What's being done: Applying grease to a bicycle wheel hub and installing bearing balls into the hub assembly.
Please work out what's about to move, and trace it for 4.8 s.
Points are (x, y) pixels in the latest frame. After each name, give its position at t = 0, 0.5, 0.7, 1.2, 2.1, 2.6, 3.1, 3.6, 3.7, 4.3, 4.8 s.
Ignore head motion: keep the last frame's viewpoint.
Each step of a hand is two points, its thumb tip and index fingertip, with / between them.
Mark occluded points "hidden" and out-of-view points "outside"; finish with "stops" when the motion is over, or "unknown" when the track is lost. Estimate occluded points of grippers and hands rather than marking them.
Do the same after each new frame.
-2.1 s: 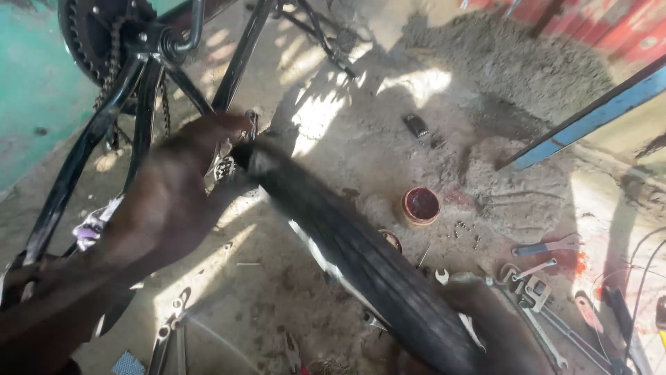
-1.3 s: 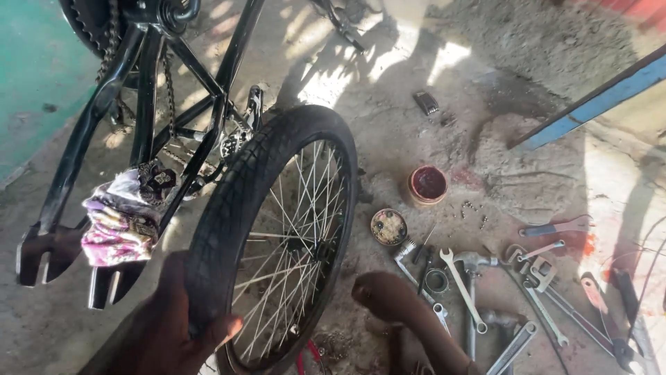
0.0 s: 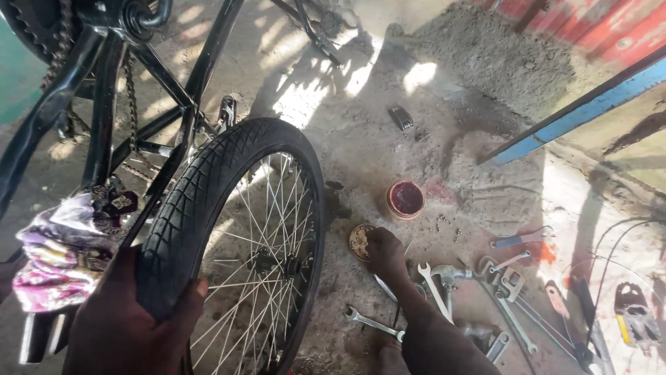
spoked bicycle wheel with black tire: (239, 255) (235, 252) (235, 250) (238, 254) (242, 249) (243, 243) (235, 245) (239, 246) (239, 245) (237, 247) (256, 242)
left hand: (197, 297)/(165, 260) (200, 306)/(164, 272) (203, 309)/(168, 272) (209, 310)/(179, 277) (213, 303)/(177, 266) (210, 301)/(172, 270) (208, 305)/(171, 274) (207, 307)/(170, 273) (207, 307)/(174, 271) (199, 315)/(171, 264) (204, 288)/(185, 253)
right hand: (372, 243)/(368, 237) (385, 242)/(387, 237) (382, 249)/(384, 246) (382, 233)/(380, 228) (391, 240)/(383, 239) (404, 238)/(402, 235) (413, 235)/(414, 229) (398, 229)/(410, 191) (401, 224)/(408, 189) (396, 218)/(415, 198) (379, 240)/(375, 231)

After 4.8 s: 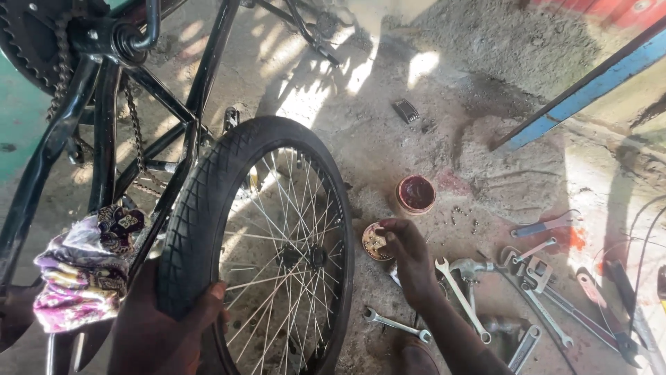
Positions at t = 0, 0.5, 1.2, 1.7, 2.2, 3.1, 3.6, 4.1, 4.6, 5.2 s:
spoked bicycle wheel with black tire: (260, 250) (253, 256) (252, 254) (254, 254) (254, 252) (255, 254) (257, 250) (275, 270) (265, 247) (264, 250)
left hand: (210, 300)/(191, 266) (188, 288)/(167, 275) (195, 295)/(171, 280) (199, 301)/(173, 283) (198, 299)/(169, 282) (205, 303)/(181, 279) (207, 304)/(179, 275) (153, 265)/(192, 263) (213, 292)/(210, 266) (209, 284)/(189, 261)
right hand: (387, 238)/(382, 229) (341, 284)/(333, 277) (340, 272)/(320, 255) (335, 277)/(320, 255) (329, 283)/(317, 254) (339, 273)/(325, 260) (331, 276)/(322, 260) (366, 252)/(366, 248) (408, 220)/(421, 190) (407, 210)/(417, 188)

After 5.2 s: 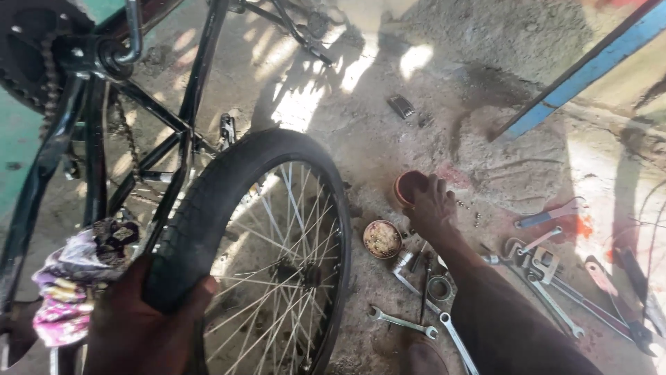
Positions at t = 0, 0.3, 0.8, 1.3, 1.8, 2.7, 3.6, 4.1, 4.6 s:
spoked bicycle wheel with black tire: (255, 260) (251, 250) (256, 249) (248, 254) (245, 255) (245, 254) (245, 254) (257, 254) (248, 281)
left hand: (202, 297)/(182, 276) (184, 284)/(171, 276) (205, 280)/(183, 270) (187, 273)/(144, 271) (190, 287)/(153, 288) (190, 285)/(155, 285) (192, 290)/(160, 285) (180, 291)/(174, 261) (188, 302)/(190, 285)
right hand: (404, 209)/(412, 187) (405, 211)/(417, 199) (380, 228)/(384, 210) (351, 268)/(343, 261) (331, 272)/(316, 257) (333, 263)/(313, 259) (330, 274)/(315, 258) (339, 268)/(331, 260) (407, 225)/(415, 188)

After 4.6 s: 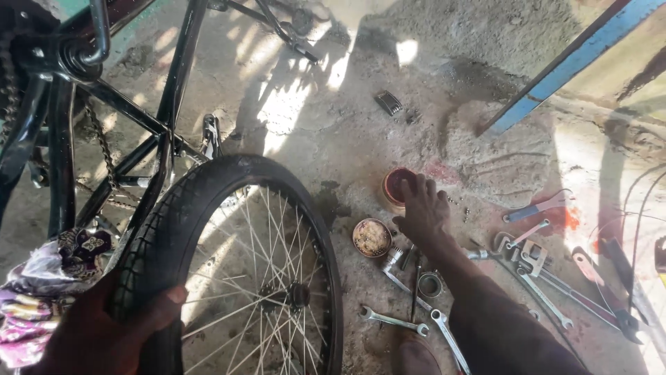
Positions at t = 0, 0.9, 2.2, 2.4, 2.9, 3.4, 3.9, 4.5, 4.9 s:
spoked bicycle wheel with black tire: (234, 281) (226, 264) (220, 256) (223, 255) (213, 252) (216, 255) (214, 266) stops
left hand: (171, 306)/(173, 288) (170, 292)/(137, 279) (165, 279)/(125, 271) (168, 284)/(138, 282) (148, 275)/(116, 291) (152, 279)/(126, 269) (144, 281)/(127, 299) (150, 279)/(127, 292) (149, 278)/(123, 298)
right hand: (398, 219)/(406, 181) (397, 209)/(409, 189) (404, 204)/(411, 181) (413, 201)/(415, 181) (337, 257)/(320, 244) (321, 262)/(301, 254) (319, 264)/(299, 245) (309, 274)/(290, 248) (308, 276)/(290, 247)

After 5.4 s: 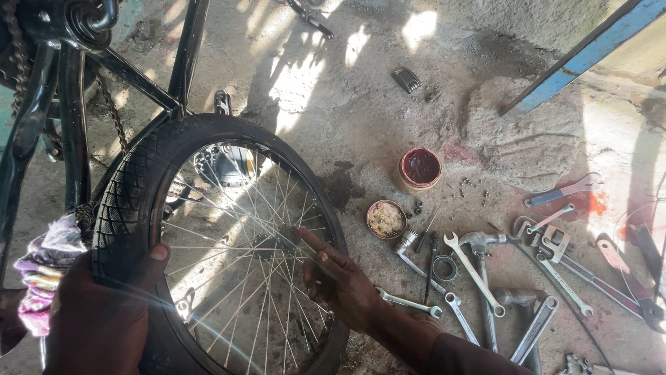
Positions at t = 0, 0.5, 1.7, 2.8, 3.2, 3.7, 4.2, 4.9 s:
spoked bicycle wheel with black tire: (223, 250) (221, 250) (224, 248) (226, 247) (226, 245) (239, 241) (339, 282) (299, 223)
left hand: (157, 260)/(139, 274) (155, 262)/(138, 272) (162, 266)/(141, 275) (164, 267)/(147, 272) (166, 267)/(151, 265) (191, 301)/(161, 279) (214, 317)/(212, 261) (228, 279)/(250, 244)
right hand: (319, 254)/(299, 231) (311, 260)/(295, 233) (302, 251)/(300, 242) (303, 258)/(295, 245) (319, 238)/(301, 239) (385, 204)/(367, 201) (454, 287)/(485, 151) (318, 336)/(404, 202)

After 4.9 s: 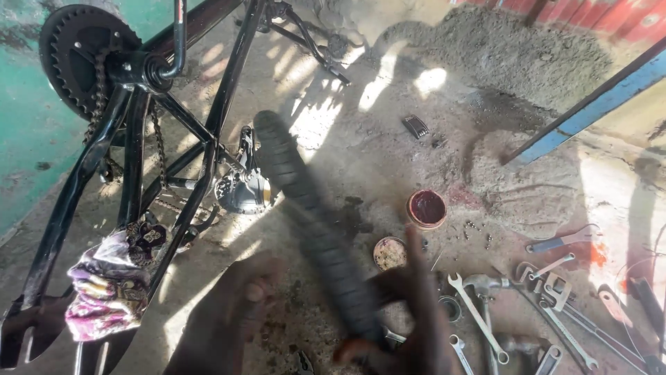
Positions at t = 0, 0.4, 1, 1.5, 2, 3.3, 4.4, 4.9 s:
spoked bicycle wheel with black tire: (323, 245) (249, 251) (258, 245) (255, 246) (250, 247) (252, 246) (256, 249) (267, 286)
left hand: (257, 292)/(270, 265) (221, 301)/(204, 287) (212, 285)/(184, 261) (210, 285)/(187, 268) (204, 285)/(182, 272) (204, 284)/(180, 270) (210, 284)/(189, 287) (211, 282)/(220, 294)
right hand: (336, 343)/(410, 231) (407, 247)/(424, 218) (405, 239)/(409, 211) (408, 228)/(421, 211) (338, 266)/(326, 253) (330, 264)/(318, 259) (350, 262)/(344, 251) (407, 243)/(416, 207)

